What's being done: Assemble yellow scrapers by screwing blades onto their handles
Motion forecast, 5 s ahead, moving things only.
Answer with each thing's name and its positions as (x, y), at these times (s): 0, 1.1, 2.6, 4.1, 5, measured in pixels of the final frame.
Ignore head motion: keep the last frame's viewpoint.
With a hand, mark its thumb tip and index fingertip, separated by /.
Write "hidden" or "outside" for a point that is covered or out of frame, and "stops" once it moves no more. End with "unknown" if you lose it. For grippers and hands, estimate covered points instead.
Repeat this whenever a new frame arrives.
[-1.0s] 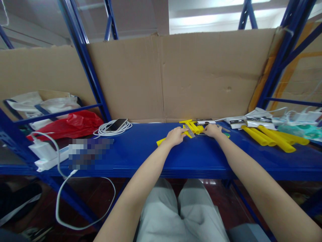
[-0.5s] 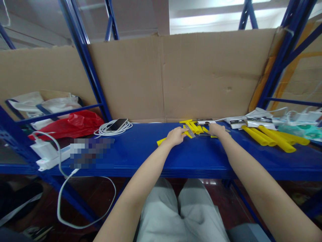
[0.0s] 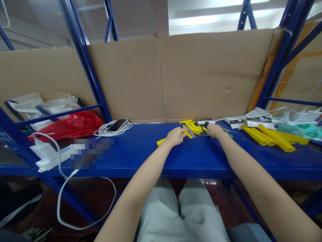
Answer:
yellow blade clamp plate: (205, 129) (201, 122) (188, 130) (191, 132) (192, 134)
left hand: (185, 134)/(188, 129) (184, 133)/(187, 129) (184, 134)/(183, 124) (186, 133)/(189, 129) (187, 135)/(190, 131)
right hand: (208, 132)/(206, 129) (199, 124)/(198, 122) (187, 127)/(189, 131) (190, 126)/(189, 128) (216, 129)/(212, 126)

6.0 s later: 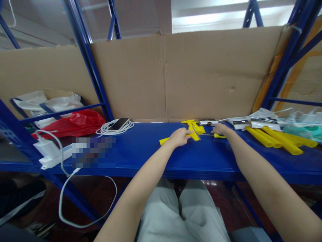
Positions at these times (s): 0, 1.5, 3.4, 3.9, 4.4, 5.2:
yellow scraper handle with blade: (178, 138) (178, 138) (174, 133) (176, 139) stops
yellow blade clamp plate: (195, 136) (195, 137) (181, 117) hidden hidden hidden
left hand: (190, 136)/(193, 132) (191, 137)/(195, 134) (181, 125)/(181, 119) (184, 132)/(184, 130) stops

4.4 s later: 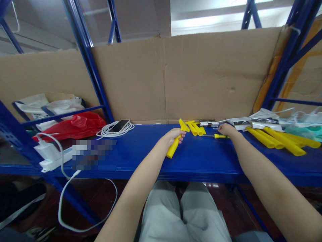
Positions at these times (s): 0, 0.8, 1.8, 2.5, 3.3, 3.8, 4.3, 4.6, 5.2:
green and yellow screwdriver: (221, 136) (221, 136) (221, 136) (221, 136) (221, 136) (221, 136) (221, 136) (217, 137) (207, 130)

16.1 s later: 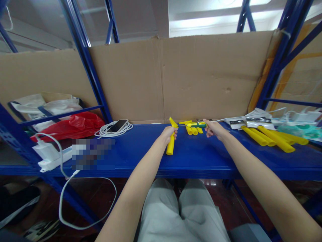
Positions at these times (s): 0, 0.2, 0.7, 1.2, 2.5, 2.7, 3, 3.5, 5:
green and yellow screwdriver: (195, 124) (195, 125) (195, 126) (194, 127) (194, 127) (194, 125) (195, 124) (200, 123) (200, 135)
left hand: (179, 125)/(179, 126) (179, 125)/(178, 126) (179, 126)/(178, 127) (179, 128)/(178, 128) (179, 127)/(178, 128) (179, 128)/(178, 128) (179, 129)/(178, 128) (177, 129)/(176, 127) (180, 137)/(184, 130)
right hand: (203, 119)/(206, 128) (204, 120)/(206, 128) (203, 121)/(206, 128) (203, 122)/(206, 128) (200, 120)/(204, 131) (199, 120)/(206, 127) (202, 120)/(206, 123) (207, 119)/(207, 122) (213, 130)/(214, 133)

